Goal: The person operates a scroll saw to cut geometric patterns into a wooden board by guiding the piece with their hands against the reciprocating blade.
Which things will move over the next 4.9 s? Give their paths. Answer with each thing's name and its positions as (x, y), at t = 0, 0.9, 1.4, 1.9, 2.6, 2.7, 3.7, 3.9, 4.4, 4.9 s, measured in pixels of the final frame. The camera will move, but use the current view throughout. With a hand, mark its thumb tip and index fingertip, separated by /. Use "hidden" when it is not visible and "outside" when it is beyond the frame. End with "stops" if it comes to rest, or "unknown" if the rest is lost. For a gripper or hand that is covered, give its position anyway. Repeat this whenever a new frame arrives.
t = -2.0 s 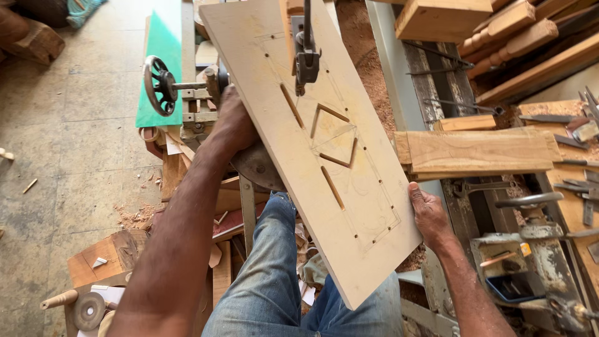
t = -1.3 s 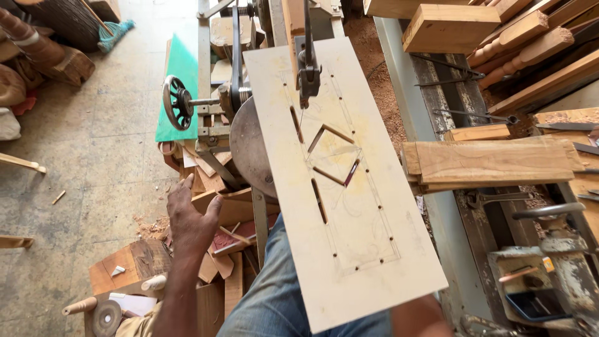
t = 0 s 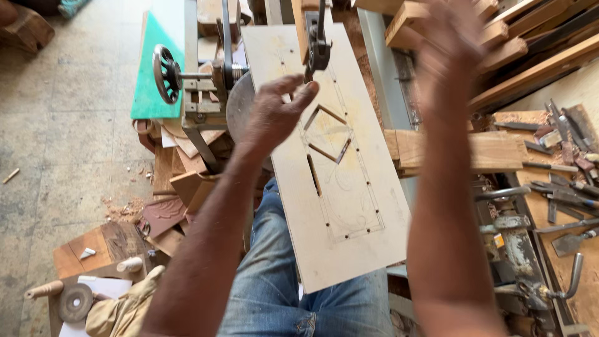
pale wooden board with diamond cutout: (326, 145) (326, 145) (326, 145) (341, 160) (373, 152) (372, 151) (298, 190) (291, 195) stops
wooden saw arm with metal blade clamp and lever: (315, 39) (308, 11) (339, 20) (339, 20) (339, 20) (339, 20) (339, 20) (339, 20) (352, 67) (325, 72)
left hand: (318, 92)/(302, 78) (317, 95)/(319, 92) (313, 110)/(310, 112) (264, 113)/(264, 103) (315, 116)/(316, 111) (314, 115)/(315, 110) (196, 100)/(177, 79) (302, 112)/(298, 88) (317, 117)/(316, 106) (317, 113)/(311, 108)
right hand: (443, 21)/outside (263, 31)/outside (420, 93)/(413, 72) (409, 199)/(388, 212) (383, 217)/(361, 223) (388, 221)/(365, 226) (376, 230)/(353, 242) (368, 232)/(348, 246) (435, 80)/(423, 78) unknown

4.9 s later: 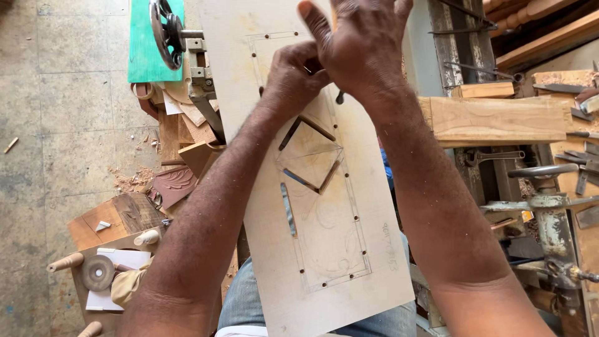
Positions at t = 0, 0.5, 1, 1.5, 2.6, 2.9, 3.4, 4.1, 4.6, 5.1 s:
pale wooden board with diamond cutout: (312, 161) (312, 161) (312, 161) (307, 150) (290, 148) (281, 142) (277, 140) (287, 145) (285, 147) (274, 139)
wooden saw arm with metal blade clamp and lever: (379, 14) (350, 20) (358, 32) (351, 10) stops
left hand: (342, 68)/(334, 63) (341, 68)/(331, 71) (281, 42)/(262, 0) (276, 44)/(214, 21) (318, 16)/outside (323, 15)/outside (336, 19)/outside (332, 12)/outside (323, 12)/outside (327, 12)/outside

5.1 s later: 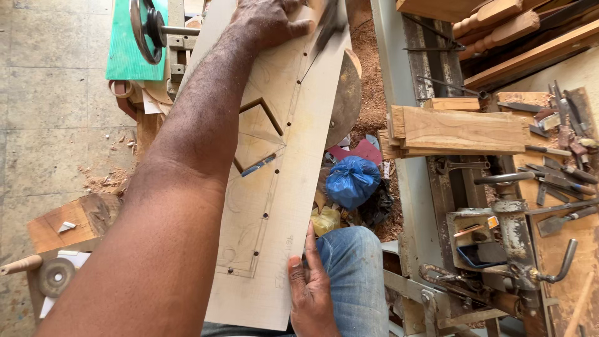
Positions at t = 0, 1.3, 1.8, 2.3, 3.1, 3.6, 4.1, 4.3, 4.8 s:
pale wooden board with diamond cutout: (259, 142) (279, 141) (283, 140) (283, 139) (283, 136) (287, 135) (282, 133) stops
right hand: (293, 255)/(308, 225) (347, 233)/(346, 208) (355, 228)/(353, 203) (356, 226)/(353, 203) (356, 220)/(354, 198) (363, 217)/(362, 193) (358, 216)/(355, 194) stops

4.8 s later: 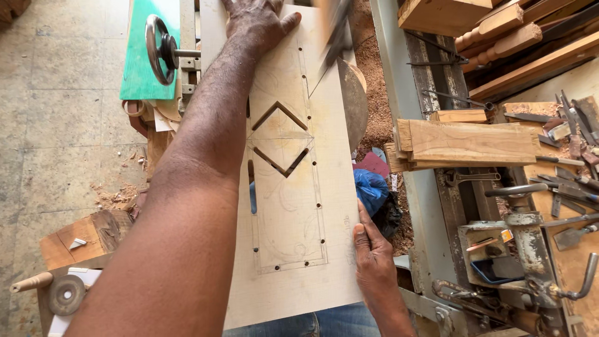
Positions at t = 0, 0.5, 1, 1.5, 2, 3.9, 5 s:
pale wooden board with diamond cutout: (283, 145) (277, 143) (277, 139) (277, 136) (276, 135) (292, 144) (332, 130)
left hand: (296, 19)/outside (294, 16)/outside (296, 13)/outside (295, 9)/(271, 2) (294, 8)/(272, 1) (269, 7)/outside (212, 131)/(189, 119)
right hand: (355, 225)/(353, 203) (348, 224)/(347, 203) (345, 220)/(345, 200) (345, 218)/(345, 198) (345, 216)/(346, 196) (382, 199)/(375, 180) (425, 187)/(454, 177)

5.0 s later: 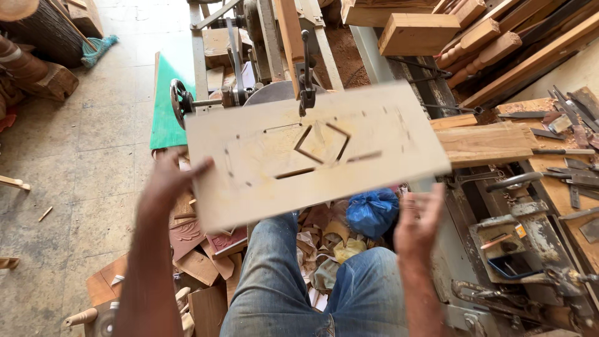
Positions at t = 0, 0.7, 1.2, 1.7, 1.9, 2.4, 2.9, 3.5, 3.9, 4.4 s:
pale wooden board with diamond cutout: (320, 150) (317, 133) (320, 137) (316, 134) (315, 132) (310, 127) (306, 123) (312, 144) stops
left hand: (212, 163)/(193, 155) (254, 156)/(257, 130) (260, 159)/(262, 136) (263, 164)/(260, 142) (264, 167)/(260, 143) (263, 167)/(258, 144) (266, 167)/(258, 145) (228, 155)/(229, 157) (227, 148)/(231, 156) (236, 157)/(241, 166)
right hand: (408, 191)/(437, 180) (354, 184)/(370, 169) (345, 201)/(363, 184) (353, 192)/(366, 173) (356, 189)/(367, 170) (356, 197)/(370, 175) (359, 186)/(367, 165) (307, 236)/(342, 212) (296, 243)/(334, 216) (317, 231)/(348, 206)

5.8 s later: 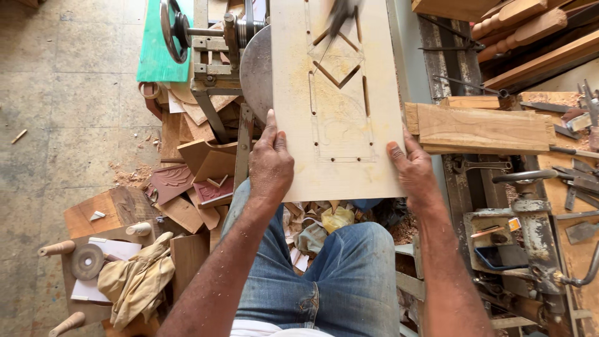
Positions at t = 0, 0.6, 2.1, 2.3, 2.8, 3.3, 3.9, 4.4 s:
pale wooden board with diamond cutout: (337, 73) (337, 72) (340, 64) (340, 63) (340, 62) (339, 61) stops
left hand: (283, 130)/(271, 109) (297, 152)/(287, 130) (302, 144)/(293, 123) (301, 144)/(292, 123) (299, 141)/(291, 119) (300, 139)/(292, 117) (298, 135)/(291, 115) (298, 133)/(291, 112)
right hand: (389, 145)/(396, 126) (388, 143)/(395, 124) (394, 135)/(396, 119) (394, 133)/(399, 118) (391, 133)/(397, 117) (392, 131)/(396, 116) (391, 131)/(394, 120) (390, 128)/(395, 113)

